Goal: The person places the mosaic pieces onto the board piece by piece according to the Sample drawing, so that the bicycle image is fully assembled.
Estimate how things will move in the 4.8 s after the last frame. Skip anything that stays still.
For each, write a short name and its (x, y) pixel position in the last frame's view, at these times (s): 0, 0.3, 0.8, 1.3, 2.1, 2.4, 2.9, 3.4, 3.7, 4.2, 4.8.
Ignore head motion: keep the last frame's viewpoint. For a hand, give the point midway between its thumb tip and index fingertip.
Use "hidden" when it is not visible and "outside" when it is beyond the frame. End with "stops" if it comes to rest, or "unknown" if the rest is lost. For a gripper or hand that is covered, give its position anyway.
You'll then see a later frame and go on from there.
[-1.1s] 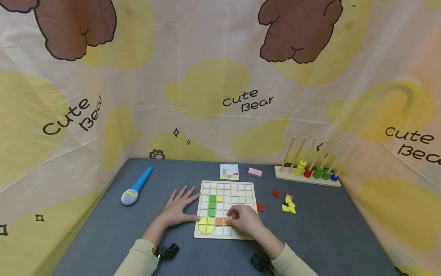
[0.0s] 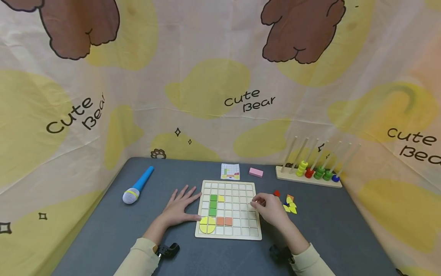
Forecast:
orange square tile: (290, 197) hidden hidden hidden (290, 197) (290, 198) (290, 198) (289, 196) (282, 196) (268, 203) (253, 210)
right hand: (248, 204) (256, 203) (267, 200) (279, 197) (291, 197) (290, 198) (289, 199) (288, 197) (281, 197) (267, 203) (250, 211)

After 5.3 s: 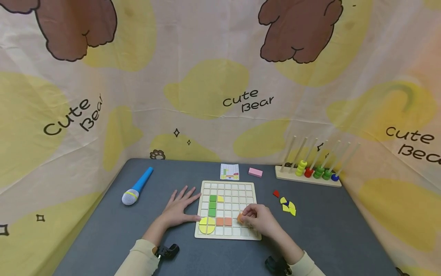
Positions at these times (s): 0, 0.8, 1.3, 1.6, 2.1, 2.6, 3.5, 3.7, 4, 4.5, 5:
red quarter-circle tile: (276, 193) (276, 193) (276, 193) (276, 193) (276, 193) (276, 192) (277, 191) (278, 190) (273, 189) (262, 200) (248, 212)
right hand: (239, 219) (233, 222) (238, 217) (247, 207) (263, 196) (273, 193) (274, 193) (276, 192) (269, 189) (258, 200) (246, 210)

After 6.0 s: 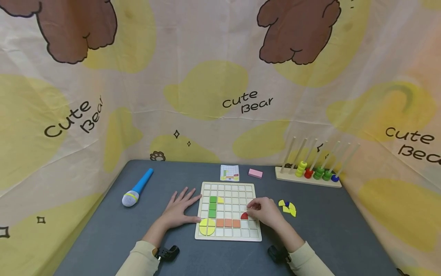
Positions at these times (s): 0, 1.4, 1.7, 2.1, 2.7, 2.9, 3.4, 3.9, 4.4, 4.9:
red square tile: hidden (262, 208) (256, 208) (252, 214) stops
yellow quarter-circle tile: hidden hidden hidden hidden hidden hidden (281, 201) (280, 203) (279, 204) (266, 209)
right hand: (245, 211) (260, 209) (255, 208) (250, 213) (251, 211) (258, 205) (274, 200) (277, 203) (275, 204) (264, 208)

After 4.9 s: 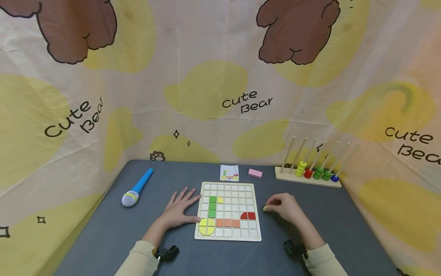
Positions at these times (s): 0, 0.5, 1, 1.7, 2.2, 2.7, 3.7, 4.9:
yellow quarter-circle tile: (266, 209) (254, 219) (247, 224) stops
yellow quarter-circle tile: (292, 206) (292, 206) (292, 206) (292, 206) (291, 207) (291, 207) (290, 206) (273, 206)
right hand: (264, 208) (252, 218) (244, 223) (241, 223) (264, 206) (285, 201) (289, 208) (272, 207)

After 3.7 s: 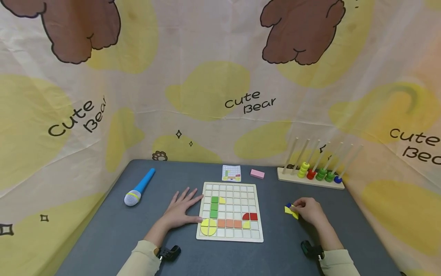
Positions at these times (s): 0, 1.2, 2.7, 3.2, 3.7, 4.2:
yellow quarter-circle tile: (293, 207) (275, 207) (254, 225) stops
right hand: (291, 209) (275, 208) (252, 226) (265, 214) (283, 210) (290, 216)

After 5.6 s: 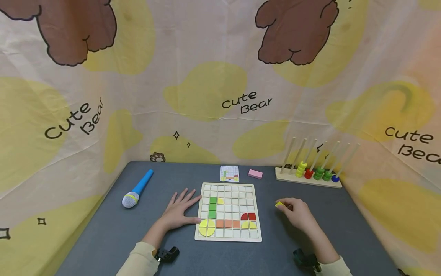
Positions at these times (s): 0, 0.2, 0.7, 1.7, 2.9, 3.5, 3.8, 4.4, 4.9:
yellow quarter-circle tile: (279, 204) (271, 207) (259, 218) (253, 234) stops
yellow quarter-circle tile: (285, 210) (285, 210) (285, 210) (285, 210) hidden (284, 208) (286, 208) (283, 213) (275, 207)
right hand: (275, 206) (269, 208) (256, 217) (251, 230) (276, 208) (279, 209) (283, 211) (281, 216) (271, 210)

